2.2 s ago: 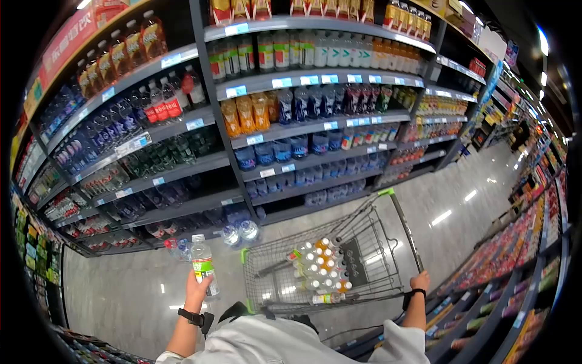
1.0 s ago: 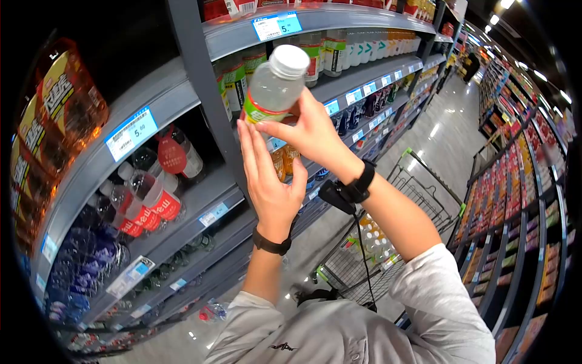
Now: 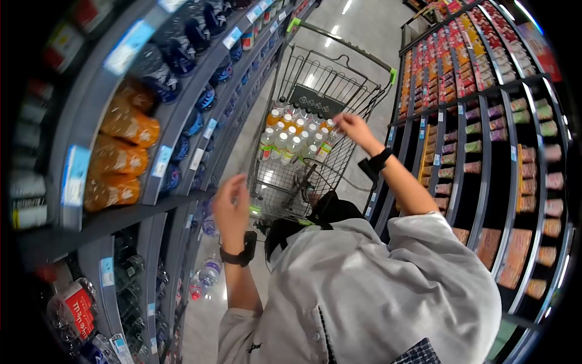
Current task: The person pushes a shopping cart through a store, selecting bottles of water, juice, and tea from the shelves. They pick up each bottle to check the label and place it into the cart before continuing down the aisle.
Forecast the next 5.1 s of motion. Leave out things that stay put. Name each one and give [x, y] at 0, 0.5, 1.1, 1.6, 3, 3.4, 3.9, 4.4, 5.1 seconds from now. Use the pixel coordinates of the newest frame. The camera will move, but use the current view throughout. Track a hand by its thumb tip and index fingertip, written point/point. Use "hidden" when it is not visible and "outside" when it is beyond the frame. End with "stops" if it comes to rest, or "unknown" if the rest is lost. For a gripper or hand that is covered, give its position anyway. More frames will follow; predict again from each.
clear bottle with green and yellow label: hidden [313, 158] [314, 140] [96, 129] hidden hidden hidden hidden hidden
clear bottle with green and yellow label: hidden hidden hidden hidden hidden [276, 147] [282, 135] [194, 162] hidden
left hand: [243, 184]/[243, 175] [309, 163]/[305, 163] [317, 162]/[304, 146] [136, 162]/[52, 151] [275, 140]/[272, 134] [281, 157]/[269, 146] [274, 165]/[263, 140] [223, 214]/[209, 171] [70, 185]/[35, 159]
right hand: [333, 118]/[330, 120] [306, 152]/[308, 147] [318, 116]/[312, 115] [103, 222]/[83, 98] [290, 142]/[289, 139] [275, 146]/[277, 137] [298, 131]/[298, 119] [229, 174]/[214, 122] unknown

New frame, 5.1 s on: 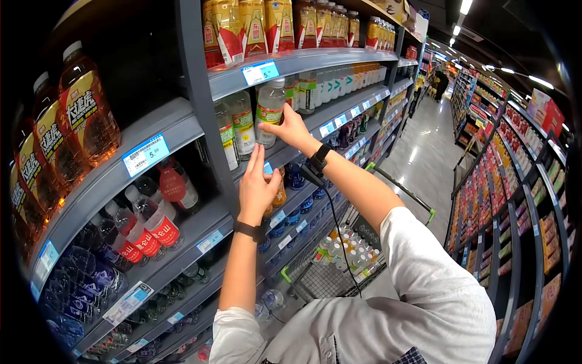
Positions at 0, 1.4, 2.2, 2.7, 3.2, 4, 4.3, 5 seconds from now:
clear bottle with green and yellow label: hidden [333, 252] [350, 229] [325, 140] [283, 104] [286, 114] stops
clear bottle with green and yellow label: hidden [322, 250] [322, 250] [322, 250] [322, 250] [322, 250] [322, 249] [337, 258]
left hand: [277, 169]/[263, 144] [333, 256]/[328, 254] [346, 255]/[335, 241] [318, 177]/[303, 148] [298, 156]/[289, 129] [338, 213]/[339, 207] [323, 247]/[322, 251] [344, 261]/[340, 256]
right hand: [261, 122]/[273, 103] [333, 250]/[337, 247] [364, 214]/[360, 210] [314, 152]/[326, 130] [275, 115]/[293, 104] [340, 247]/[341, 245] [329, 242]/[332, 240] [351, 234]/[353, 240]

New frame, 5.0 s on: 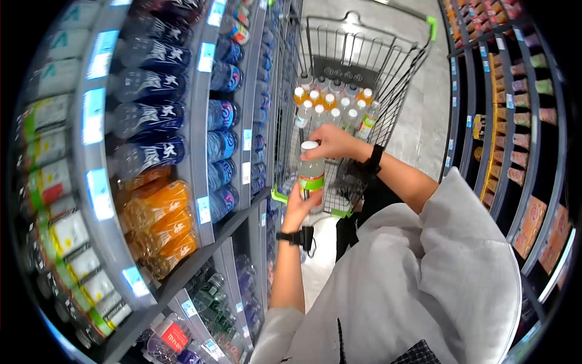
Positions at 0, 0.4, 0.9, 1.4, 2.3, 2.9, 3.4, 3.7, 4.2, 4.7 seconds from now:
clear bottle with green and yellow label: [311, 177] [254, 209] [51, 244] [37, 198] hidden hidden [43, 225] stops
clear bottle with green and yellow label: [367, 121] [367, 121] hidden hidden [365, 125] [368, 129] [347, 138] [317, 172] [120, 243] hidden
left hand: [320, 190]/[312, 177] [279, 238]/[256, 226] [140, 293]/[95, 293] [94, 213]/[64, 225] [365, 140]/[361, 135] [364, 154]/[363, 152] [337, 163]/[329, 158] [333, 184]/[296, 165] [190, 252]/[138, 250] [58, 190]/[29, 210]
right hand: [304, 155]/[316, 152] [266, 241]/[259, 208] [82, 270]/[47, 224] [53, 222]/[39, 181] [367, 108]/[370, 106] [368, 112]/[371, 107] [352, 141]/[348, 131] [331, 173]/[316, 148] [174, 296]/[116, 229] [38, 187]/[24, 146]

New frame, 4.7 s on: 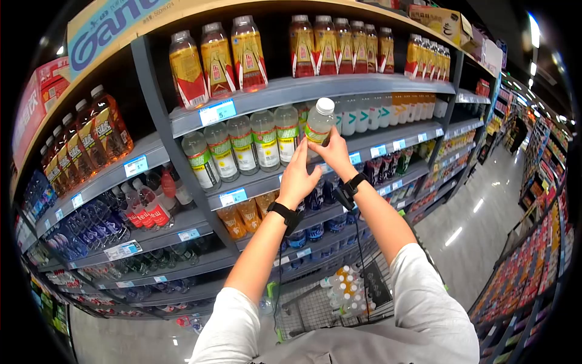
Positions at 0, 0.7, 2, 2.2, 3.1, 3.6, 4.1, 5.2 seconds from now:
clear bottle with green and yellow label: [317, 127] [306, 135] stops
clear bottle with green and yellow label: hidden hidden [333, 308] [329, 296] [336, 122] [322, 124] hidden hidden
left hand: [318, 166]/[303, 136] [323, 235]/[322, 226] [329, 317]/[326, 308] [329, 307]/[327, 293] [339, 161]/[324, 132] [335, 169]/[330, 147] [280, 300]/[279, 292] [294, 341]/[295, 336]
right hand: [308, 142]/[322, 126] [359, 206]/[357, 203] [338, 305]/[338, 302] [341, 285]/[336, 279] [330, 132]/[339, 119] [325, 132]/[329, 122] [517, 245]/[507, 205] unknown

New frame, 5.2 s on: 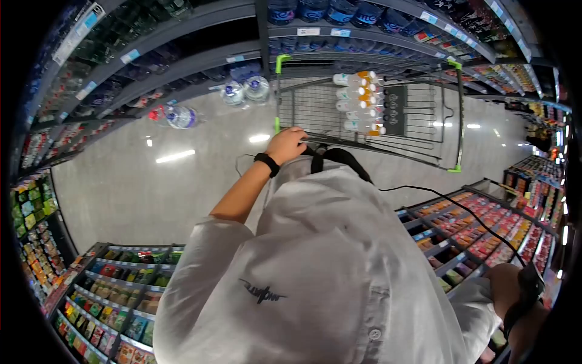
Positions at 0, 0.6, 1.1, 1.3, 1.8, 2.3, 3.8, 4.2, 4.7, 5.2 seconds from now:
wire shopping cart with green corners: [364, 109] [366, 109] [376, 103] [372, 105] [386, 117] [394, 107] stops
left hand: [303, 142]/[305, 135] [316, 143]/[309, 138] [353, 127]/[346, 125] [343, 133]/[337, 132] [346, 167]/[335, 152] [381, 141]/[376, 132] unknown

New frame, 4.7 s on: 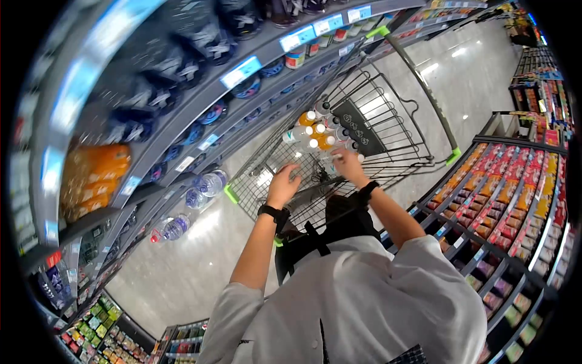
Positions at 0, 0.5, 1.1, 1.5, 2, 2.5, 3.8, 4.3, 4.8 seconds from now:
cloudy white bottle with teal chevron: hidden [314, 153] [342, 208] hidden hidden hidden hidden hidden hidden
cloudy white bottle with teal chevron: hidden hidden hidden hidden hidden hidden [292, 167] [299, 271] [381, 296]
left hand: [299, 174]/[297, 163] [314, 167]/[305, 154] [337, 220]/[317, 193] unknown
right hand: [332, 157]/[332, 149] [305, 150]/[309, 145] [365, 183]/[348, 172] [340, 286]/[490, 4] unknown

